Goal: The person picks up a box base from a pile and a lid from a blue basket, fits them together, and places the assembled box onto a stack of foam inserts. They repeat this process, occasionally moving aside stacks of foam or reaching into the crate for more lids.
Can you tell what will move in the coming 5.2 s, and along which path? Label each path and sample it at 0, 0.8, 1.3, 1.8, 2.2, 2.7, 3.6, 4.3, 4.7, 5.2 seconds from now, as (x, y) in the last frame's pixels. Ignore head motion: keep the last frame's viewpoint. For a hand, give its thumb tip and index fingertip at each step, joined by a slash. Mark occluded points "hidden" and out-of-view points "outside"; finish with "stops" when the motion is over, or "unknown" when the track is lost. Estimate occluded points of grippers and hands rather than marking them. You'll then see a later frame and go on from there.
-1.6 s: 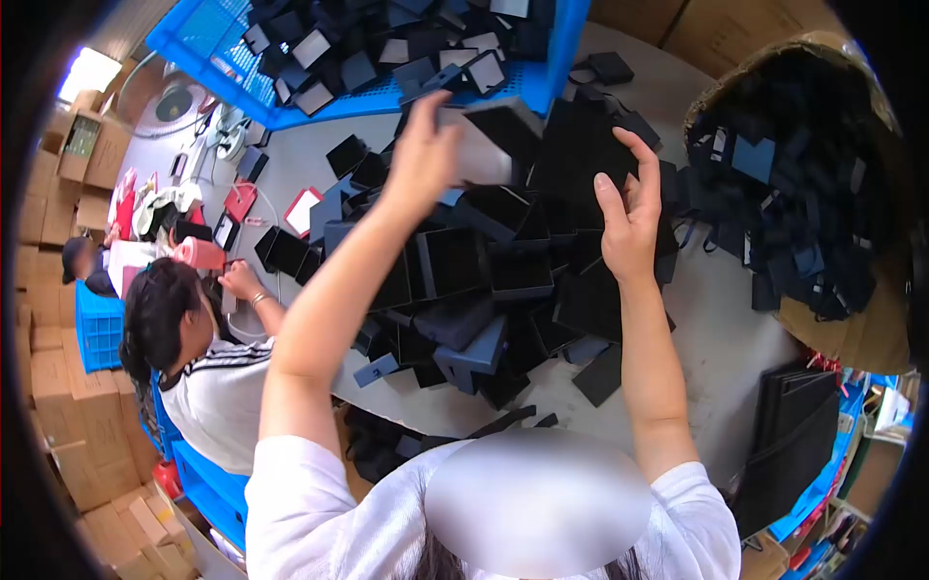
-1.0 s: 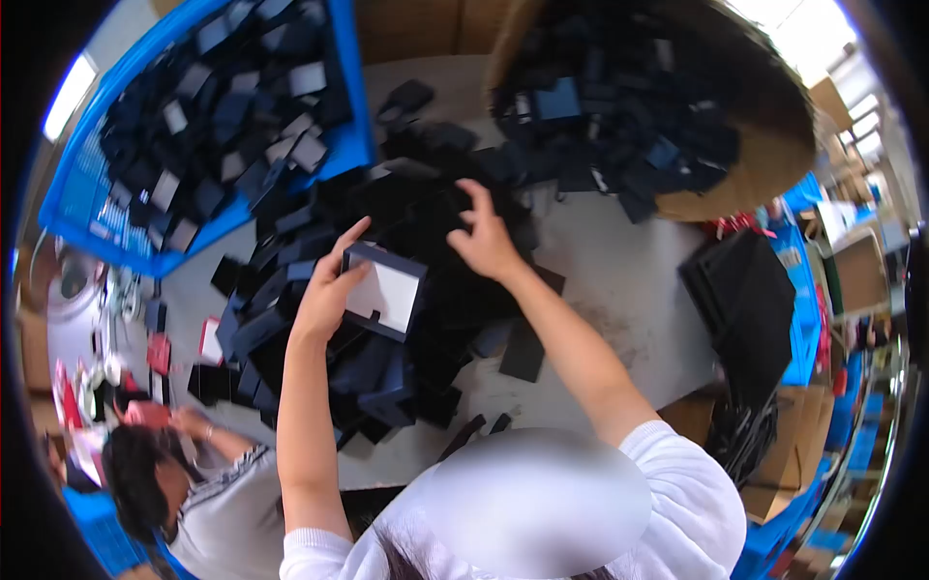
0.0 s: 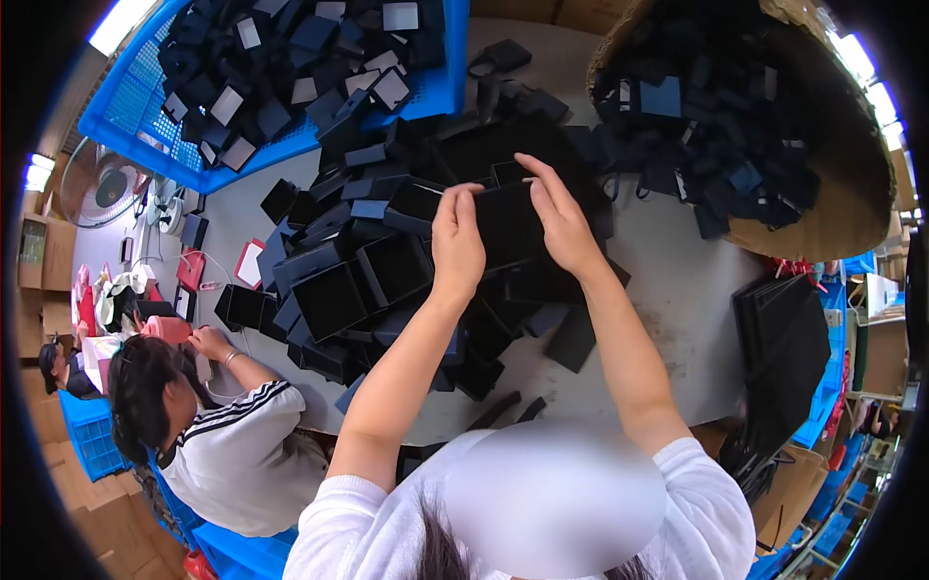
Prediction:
navy box tray with white interior: (501, 222) (427, 210) (427, 210) (427, 210) (427, 210) (427, 210) hidden hidden hidden hidden
black foam insert: (505, 223) (427, 209) (427, 209) (427, 209) (427, 209) (427, 209) hidden hidden hidden hidden
navy box tray with white interior: hidden (328, 112) (373, 160) (437, 181) (385, 235) (385, 235) (385, 235) (385, 235) hidden hidden
black foam insert: hidden (452, 132) (443, 110) (439, 180) (385, 235) (385, 235) (385, 235) (385, 235) hidden hidden
navy box tray with white interior: hidden hidden (332, 111) (332, 111) (332, 111) (339, 127) (518, 221) (432, 337) (437, 270) (428, 242)
black foam insert: hidden hidden hidden hidden hidden (487, 114) (515, 203) (433, 335) (439, 271) (428, 242)
left hand: (474, 190)/(485, 185) (331, 117)/(317, 138) (375, 177)/(358, 127) (452, 223)/(415, 116) (354, 168)/(364, 127) (326, 134)/(320, 137) (528, 201)/(512, 178) (435, 341)/(408, 277) (400, 255)/(410, 222) (377, 182)/(365, 119)
right hand: (536, 184)/(525, 156) (469, 144)/(463, 125) (455, 115)/(463, 98) (459, 174)/(459, 120) (489, 109)/(486, 96) (487, 115)/(489, 102) (563, 242)/(558, 178) (549, 294)/(551, 242) (471, 314)/(456, 265) (532, 215)/(531, 172)

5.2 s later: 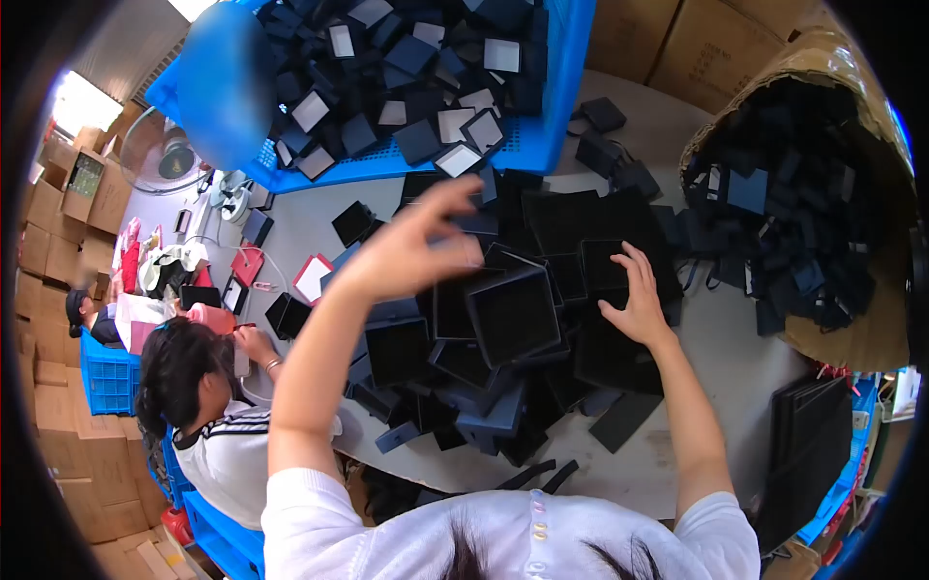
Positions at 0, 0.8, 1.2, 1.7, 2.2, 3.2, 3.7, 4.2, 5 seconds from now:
navy box tray with white interior: (418, 141) (421, 145) (579, 207) (580, 233) (613, 210) (458, 260) hidden hidden hidden
black foam insert: hidden hidden hidden (662, 185) (611, 214) (458, 260) hidden hidden hidden
navy box tray with white interior: (457, 159) (457, 159) (457, 159) (457, 159) (457, 159) (462, 146) (600, 233) (568, 224) (521, 238)
black foam insert: hidden hidden hidden hidden hidden (662, 229) (597, 232) (564, 225) (521, 238)
navy box tray with white interior: (483, 130) (483, 130) (483, 130) (483, 130) (483, 130) (483, 130) (483, 130) (483, 130) (559, 156)
left hand: (475, 261)/(469, 182) (433, 177)/(412, 121) (565, 236)/(585, 158) (568, 226)/(565, 196) (606, 193)/(596, 168) (443, 145)/(439, 123) (605, 246)/(604, 196) (573, 243)/(578, 158) (549, 158)/(562, 115)
right hand: (611, 303)/(619, 261) (646, 234)/(673, 216) (627, 212)/(634, 211) (676, 188)/(674, 187) (634, 207)/(653, 185) (680, 217)/(687, 210) (639, 211)/(643, 194) (620, 237)/(633, 190) (715, 231)/(717, 224)

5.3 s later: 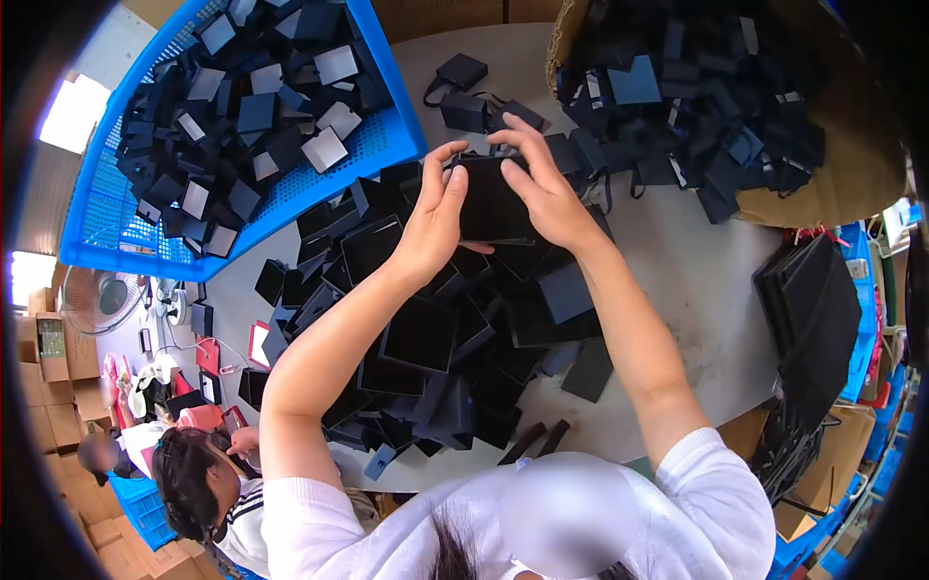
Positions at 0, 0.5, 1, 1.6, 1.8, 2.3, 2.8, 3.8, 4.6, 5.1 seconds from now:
navy box tray with white interior: (491, 200) (346, 264) (311, 351) (343, 336) (343, 336) hidden hidden hidden hidden hidden
black foam insert: (493, 200) (337, 258) (308, 348) (343, 336) (343, 336) hidden hidden hidden hidden hidden
navy box tray with white interior: (324, 149) (324, 149) (324, 149) (324, 149) (328, 147) (409, 193) (433, 248) (369, 252) (369, 252) hidden
black foam insert: hidden (581, 333) (521, 306) (482, 250) (505, 244) (440, 202) (436, 247) (367, 251) (367, 251) hidden
navy box tray with white interior: (338, 120) (338, 120) (338, 120) (338, 120) (338, 120) (338, 120) (338, 120) (338, 120) (414, 182) (402, 207)
black foam insert: hidden hidden hidden hidden hidden hidden hidden (532, 251) (429, 179) (408, 207)
left hand: (468, 170)/(475, 154) (356, 270)/(336, 240) (328, 365)/(278, 292) (312, 170)/(295, 170) (338, 149)/(316, 152) (396, 192)/(397, 138) (454, 268)/(417, 207) (341, 130)/(344, 133) (376, 137)/(398, 135) (365, 182)/(363, 169)
right hand: (508, 166)/(496, 140) (588, 345)/(580, 319) (533, 323)/(534, 299) (485, 276)/(472, 231) (499, 268)/(498, 217) (416, 240)/(432, 170) (455, 251)/(441, 206) (519, 266)/(524, 203) (417, 220)/(409, 150) (429, 202)/(407, 169)

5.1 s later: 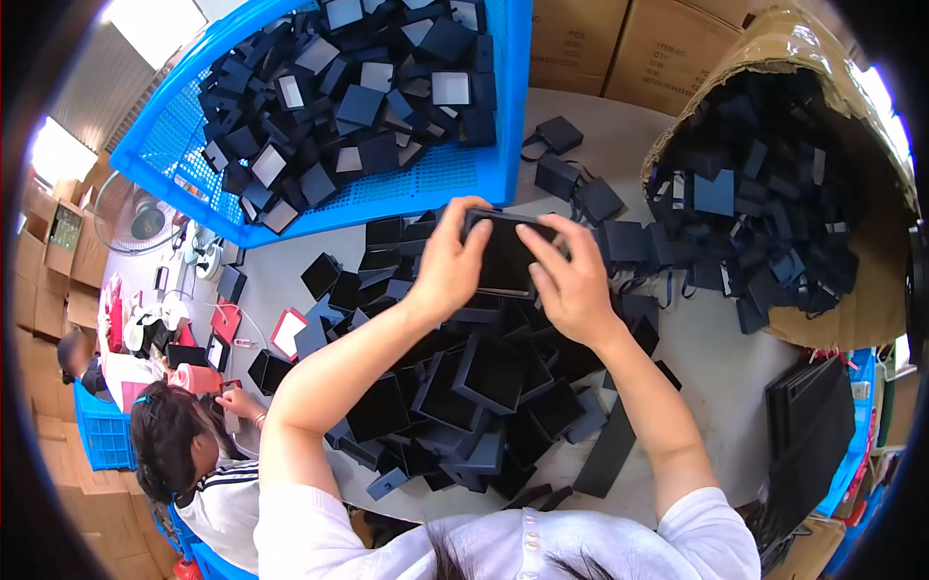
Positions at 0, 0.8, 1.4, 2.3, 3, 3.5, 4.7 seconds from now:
navy box tray with white interior: (505, 254) (476, 315) hidden hidden hidden hidden hidden
black foam insert: (507, 255) (476, 315) hidden hidden hidden hidden hidden
navy box tray with white interior: hidden (399, 149) (513, 299) (469, 282) (469, 282) (469, 282) hidden
black foam insert: hidden (586, 309) (531, 295) (469, 283) (469, 283) (469, 283) hidden
navy box tray with white interior: hidden hidden (414, 166) (414, 166) (466, 194) (585, 343) (469, 281)
black foam insert: hidden hidden hidden (627, 333) (623, 275) (647, 340) (469, 282)
navy box tray with white interior: hidden hidden hidden hidden hidden (458, 197) (434, 159)
left hand: (490, 222)/(488, 207) (405, 145)/(372, 129) (495, 349)/(518, 220) (369, 190)/(360, 180) (434, 192)/(449, 155) (589, 311)/(588, 291) (422, 162)/(414, 144)
right hand: (547, 262)/(540, 226) (579, 329)/(586, 282) (541, 354)/(533, 280) (624, 365)/(637, 312) (595, 300)/(637, 245) (622, 369)/(658, 274) (608, 311)/(631, 278)

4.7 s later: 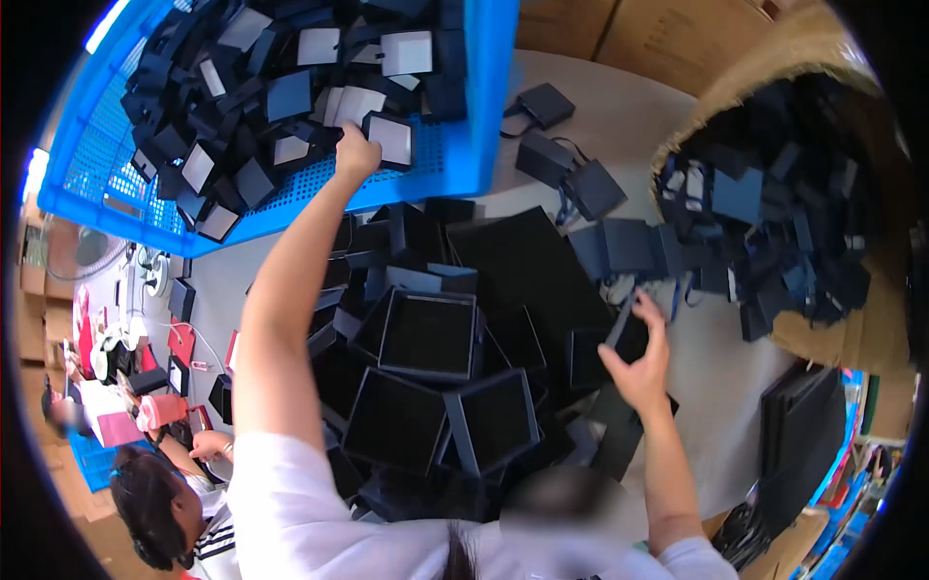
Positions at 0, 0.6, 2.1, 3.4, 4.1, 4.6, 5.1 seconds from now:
navy box tray with white interior: (388, 141) (618, 414) (475, 319) hidden hidden hidden hidden
black foam insert: (629, 331) (588, 347) (475, 319) hidden hidden hidden hidden
navy box tray with white interior: hidden hidden (363, 157) (617, 529) (561, 381) (513, 271) (513, 271)
black foam insert: hidden hidden (615, 447) (621, 563) hidden hidden hidden
navy box tray with white interior: hidden hidden hidden hidden hidden (326, 139) (411, 182)
black foam insert: hidden hidden hidden hidden hidden (602, 342) (637, 327)
left hand: (372, 147)/(362, 124) (632, 402)/(653, 338) (352, 160)/(348, 169) (621, 559)/(630, 535) (371, 504)/(315, 420) (338, 151)/(321, 160) (384, 198)/(391, 126)
right hand: (608, 347)/(641, 310) (676, 415)/(696, 361) (604, 468)/(646, 443) (631, 561)/(662, 545) (678, 341)/(672, 350) (580, 354)/(632, 315) (623, 355)/(658, 309)

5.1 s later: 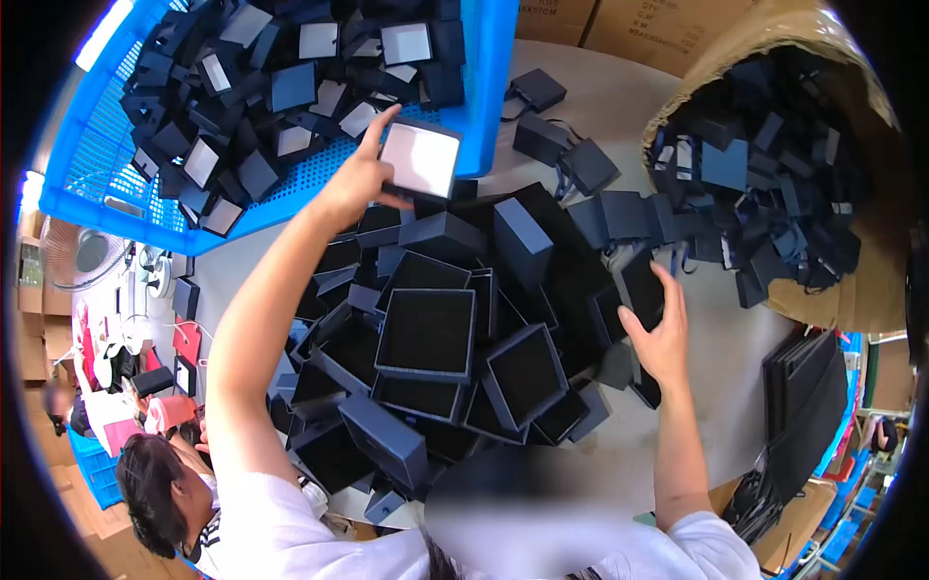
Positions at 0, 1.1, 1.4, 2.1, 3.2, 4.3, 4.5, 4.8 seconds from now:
navy box tray with white interior: (421, 159) (406, 334) (407, 376) (383, 361) (442, 320) hidden hidden hidden
black foam insert: (640, 287) (400, 334) (402, 374) (383, 361) (442, 319) hidden hidden hidden
navy box tray with white interior: hidden hidden hidden (398, 147) (446, 177) (457, 336) (369, 387) (386, 393)
black foam insert: hidden hidden hidden hidden (612, 244) (444, 321) (364, 380) (386, 390)
left hand: (399, 172)/(402, 107) (397, 297)/(405, 265) (433, 423)/(404, 284) (409, 349)/(388, 266) (444, 233)/(417, 232) (556, 421)/(502, 305) (425, 405)/(403, 272) (389, 136)/(366, 133)
right hand: (630, 311)/(659, 266) (603, 276)/(622, 255) (602, 318)/(639, 274) (615, 324)/(648, 288) (615, 316)/(670, 245) (679, 356)/(679, 330) (624, 386)/(634, 352) (600, 377)/(629, 331)

